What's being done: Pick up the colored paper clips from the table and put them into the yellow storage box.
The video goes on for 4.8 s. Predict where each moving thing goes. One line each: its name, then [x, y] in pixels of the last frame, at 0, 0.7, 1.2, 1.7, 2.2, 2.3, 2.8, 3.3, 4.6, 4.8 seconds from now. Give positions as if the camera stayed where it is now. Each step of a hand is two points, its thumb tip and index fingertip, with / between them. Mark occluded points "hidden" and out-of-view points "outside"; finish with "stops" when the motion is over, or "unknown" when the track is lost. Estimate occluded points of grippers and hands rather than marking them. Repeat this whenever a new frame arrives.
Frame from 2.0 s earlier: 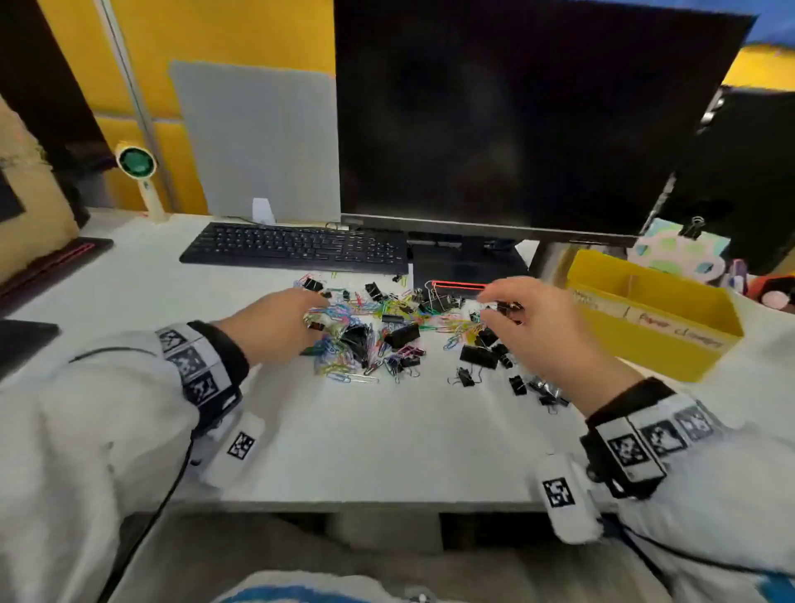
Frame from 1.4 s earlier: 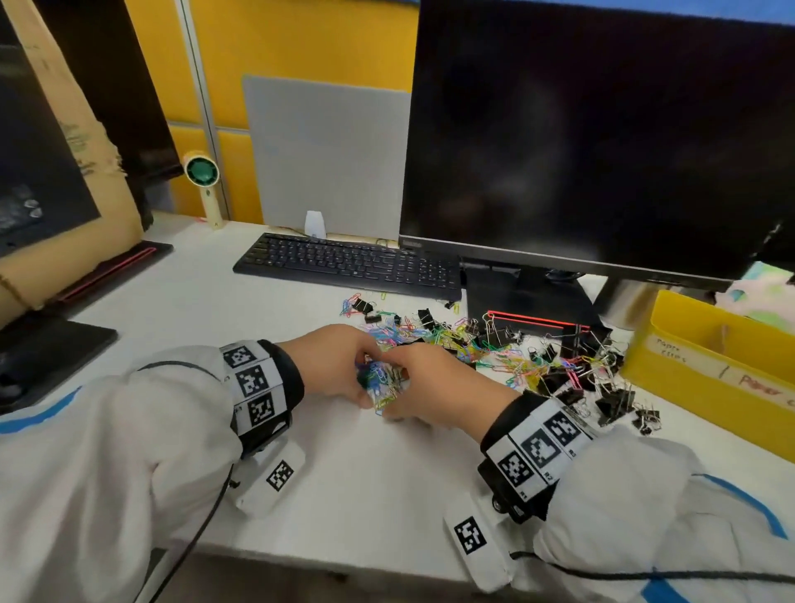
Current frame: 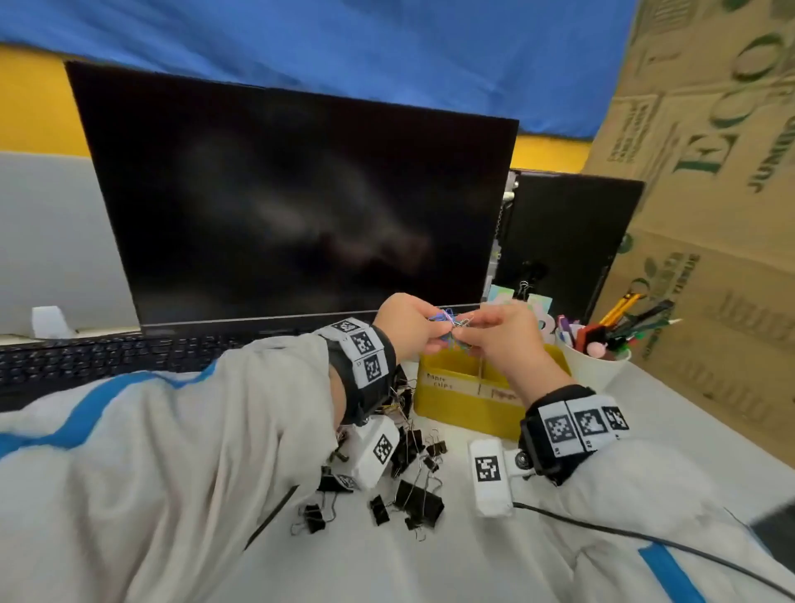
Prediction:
bunch of multicolored paper clips: hidden hidden [324, 439] [307, 450] [298, 402] [284, 399] [331, 378] [425, 303] hidden hidden
left hand: [447, 327]/[448, 324] [405, 364]/[408, 361] [325, 460]/[324, 429] [313, 429]/[303, 435] [307, 359]/[310, 372] [296, 346]/[301, 360] [334, 312]/[357, 390] [445, 277]/[423, 303] [446, 356]/[465, 366] [437, 352]/[447, 358]
right hand: [451, 335]/[456, 324] [450, 347]/[434, 331] [330, 453]/[316, 427] [363, 464]/[350, 431] [347, 457]/[310, 433] [343, 455]/[326, 443] [348, 369]/[347, 359] [421, 322]/[395, 328] [472, 335]/[450, 333] [459, 353]/[447, 352]

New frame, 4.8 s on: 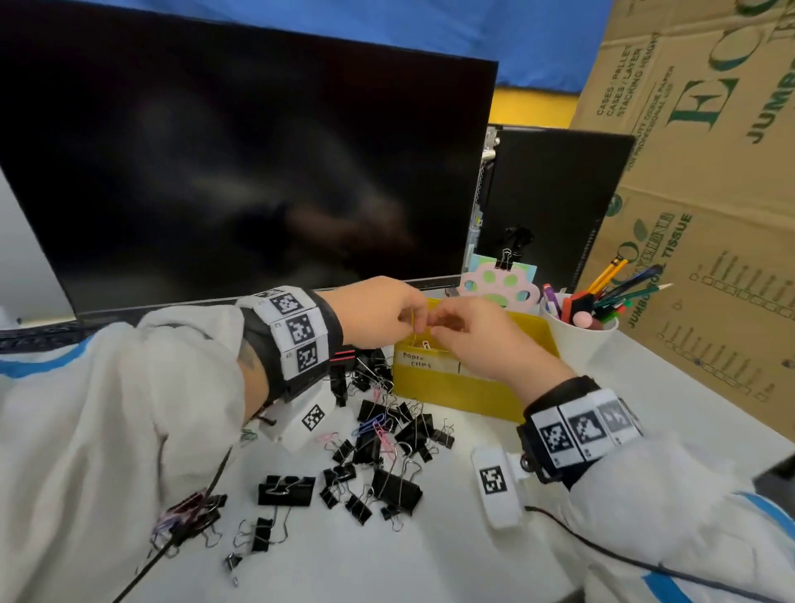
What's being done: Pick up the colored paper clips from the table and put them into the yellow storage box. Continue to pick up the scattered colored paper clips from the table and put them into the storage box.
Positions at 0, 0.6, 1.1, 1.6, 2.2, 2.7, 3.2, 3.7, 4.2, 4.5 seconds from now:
small bunch of pink and blue paper clips: [379, 433] [370, 418] [321, 386] hidden hidden [289, 380] hidden hidden hidden hidden
large black binder clip: [396, 490] [396, 490] [396, 490] [396, 490] [396, 490] [396, 490] [396, 490] [396, 490] [358, 489] [341, 444]
large black binder clip: [286, 491] [286, 491] [286, 491] [286, 491] [286, 491] [286, 491] [286, 491] [286, 491] [286, 491] [265, 490]
left hand: [412, 330]/[422, 335] [371, 434]/[361, 416] [308, 395]/[331, 396] [328, 421]/[338, 413] [317, 433]/[312, 431] [301, 358]/[310, 377] [399, 298]/[405, 302] [451, 305]/[452, 328] [253, 535]/[310, 453] [264, 517]/[279, 470]
right hand: [435, 329]/[423, 329] [423, 354]/[413, 351] [368, 364]/[345, 361] [397, 389]/[381, 398] [348, 420]/[361, 404] [331, 368]/[327, 360] [440, 335]/[456, 347] [448, 338]/[449, 345] [360, 524]/[327, 439] [354, 450]/[353, 428]

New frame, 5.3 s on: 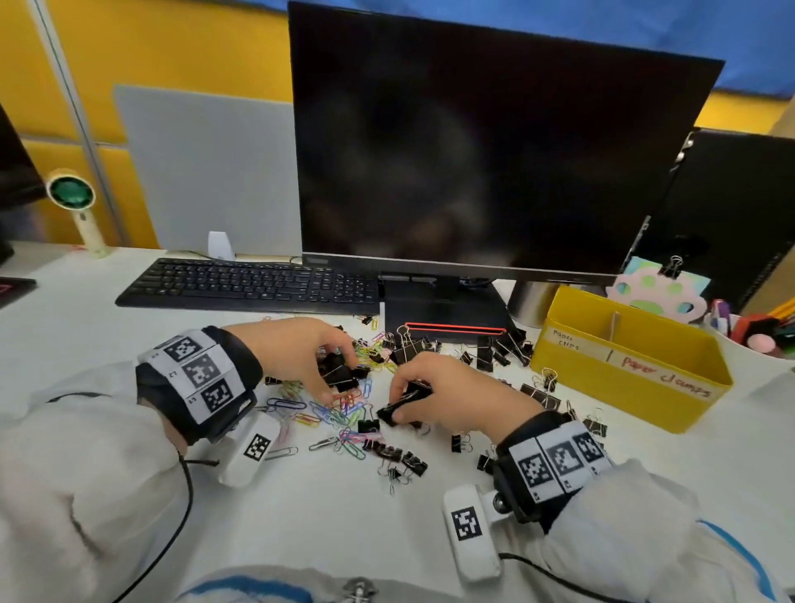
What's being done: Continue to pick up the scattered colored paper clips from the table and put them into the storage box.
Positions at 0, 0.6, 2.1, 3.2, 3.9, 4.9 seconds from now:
tangled chain of colored paper clips: hidden hidden [320, 379] [323, 373] [319, 298] hidden
large black binder clip: [404, 402] [407, 349] hidden hidden hidden hidden
left hand: [333, 403]/[356, 368] [294, 332]/[287, 326] [294, 338]/[302, 324] [307, 338]/[304, 343] [342, 277]/[348, 290] [311, 371]/[314, 356]
right hand: [392, 414]/[393, 404] [432, 356]/[417, 333] [381, 368]/[360, 345] [335, 376]/[331, 364] [323, 303]/[327, 291] [372, 351]/[356, 354]

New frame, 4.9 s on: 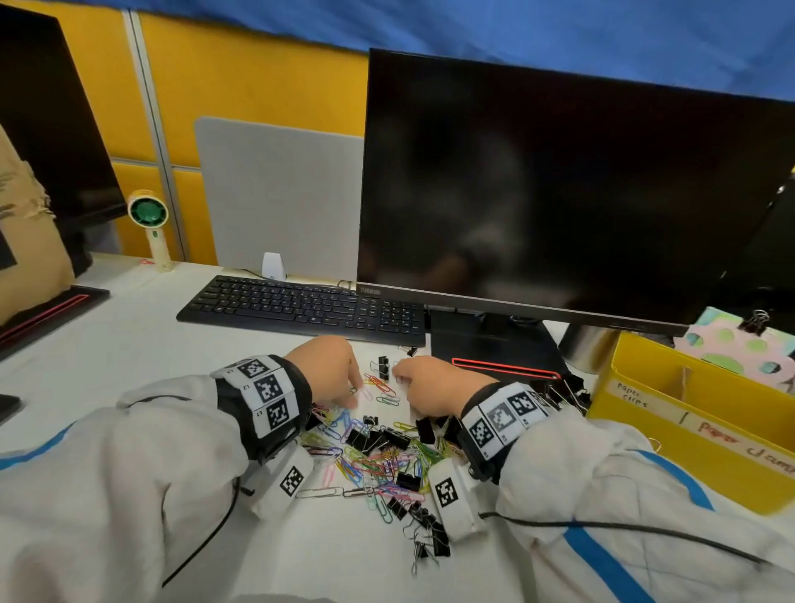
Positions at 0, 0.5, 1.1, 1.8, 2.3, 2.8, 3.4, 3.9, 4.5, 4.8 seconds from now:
tangled chain of colored paper clips: hidden hidden hidden [350, 346] [403, 288] [482, 365] [550, 352] hidden hidden hidden
bunch of green and yellow paper clips: hidden hidden hidden hidden hidden [453, 466] [453, 466] [453, 466] [469, 443] [502, 374]
left hand: [357, 403]/[360, 387] [358, 392]/[335, 373] [355, 389]/[342, 381] [375, 301]/[387, 313] [413, 205]/[411, 224] [509, 335]/[503, 338] [556, 333]/[543, 346] [420, 484]/[458, 446] [460, 450]/[452, 430] [500, 390]/[495, 375]
right hand: [420, 388]/[402, 388] [373, 418]/[368, 385] [361, 406]/[360, 400] [359, 328]/[362, 314] [408, 328]/[364, 348] [472, 330]/[452, 316] [530, 332]/[532, 324] [667, 328]/[659, 345] [602, 317]/[590, 328] [502, 341]/[477, 353]

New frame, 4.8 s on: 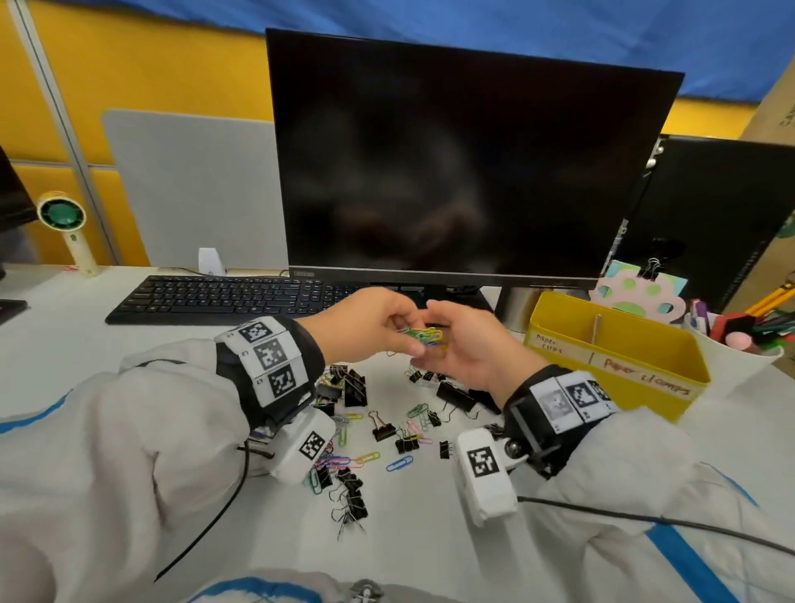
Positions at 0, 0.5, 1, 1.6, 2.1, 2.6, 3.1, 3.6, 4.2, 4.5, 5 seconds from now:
bunch of green and yellow paper clips: [425, 334] [459, 364] [452, 355] [443, 343] [384, 366] [401, 376] [416, 384] hidden hidden hidden [367, 326]
left hand: [425, 350]/[421, 337] [437, 407]/[406, 384] [405, 444]/[405, 433] [373, 341]/[399, 357] [396, 335]/[428, 344] [442, 314]/[431, 344] [401, 332]/[405, 337] [390, 406]/[390, 399] [329, 438]/[332, 395] [302, 412]/[315, 385] [372, 303]/[403, 327]
right hand: [427, 306]/[407, 320] [429, 330]/[444, 346] [415, 425]/[411, 409] [424, 325]/[431, 328] [367, 336]/[368, 345] [412, 317]/[385, 314] [407, 350]/[397, 356] [409, 421]/[418, 404] [372, 401]/[395, 402] [320, 436]/[342, 416] [370, 328]/[377, 331]

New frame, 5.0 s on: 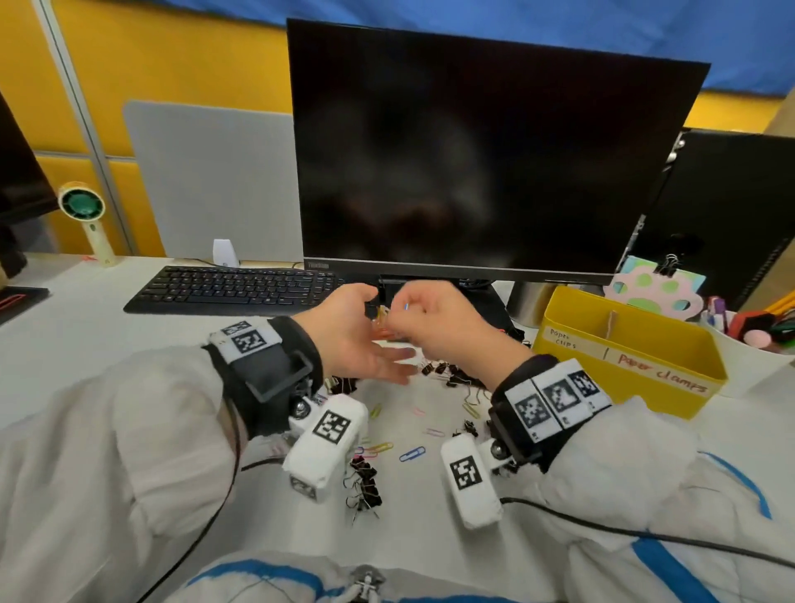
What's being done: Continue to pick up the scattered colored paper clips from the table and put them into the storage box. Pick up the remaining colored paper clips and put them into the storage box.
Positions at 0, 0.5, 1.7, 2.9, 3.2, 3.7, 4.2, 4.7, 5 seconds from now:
bunch of green and yellow paper clips: [383, 317] [438, 348] hidden hidden hidden hidden hidden hidden hidden
blue paper clip: [412, 454] [412, 454] [412, 454] [412, 454] [439, 425] [410, 354] hidden hidden hidden
left hand: [387, 295]/[417, 320] [440, 295]/[481, 328] [610, 262]/[601, 293] [425, 454]/[426, 404] [435, 439]/[431, 422] [414, 369]/[424, 361] [437, 440]/[428, 415] [425, 430]/[396, 430] [403, 377]/[406, 382]
right hand: [386, 320]/[392, 322] [443, 297]/[448, 299] [613, 328]/[603, 348] [450, 406]/[475, 407] [458, 392]/[458, 393] [465, 361]/[445, 361] [441, 415]/[437, 405] [465, 355]/[476, 354] [426, 387]/[438, 392]

